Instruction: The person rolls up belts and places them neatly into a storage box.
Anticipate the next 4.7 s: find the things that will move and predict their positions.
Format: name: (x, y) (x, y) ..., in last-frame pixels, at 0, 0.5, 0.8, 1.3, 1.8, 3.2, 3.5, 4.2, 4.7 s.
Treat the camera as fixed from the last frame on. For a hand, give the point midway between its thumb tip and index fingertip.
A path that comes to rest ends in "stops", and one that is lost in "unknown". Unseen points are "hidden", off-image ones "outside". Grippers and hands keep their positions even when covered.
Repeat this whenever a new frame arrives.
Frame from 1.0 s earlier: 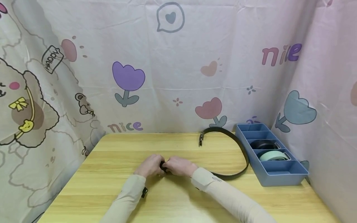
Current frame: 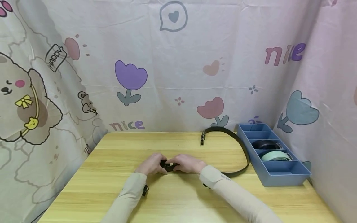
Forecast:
dark brown leather belt with metal buckle: (230, 175) (227, 173) (226, 173) (225, 172) (223, 171) (220, 168) stops
left hand: (164, 172) (166, 172) (166, 173) (166, 173) (167, 174) (170, 174) stops
right hand: (165, 169) (164, 171) (165, 173) (165, 173) (166, 173) (170, 174) stops

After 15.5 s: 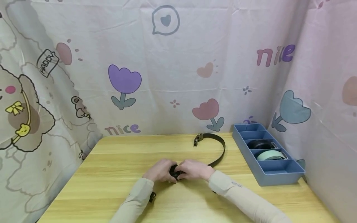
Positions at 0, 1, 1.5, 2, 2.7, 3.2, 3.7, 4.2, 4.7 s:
dark brown leather belt with metal buckle: (211, 165) (209, 164) (206, 164) (206, 163) (177, 170) stops

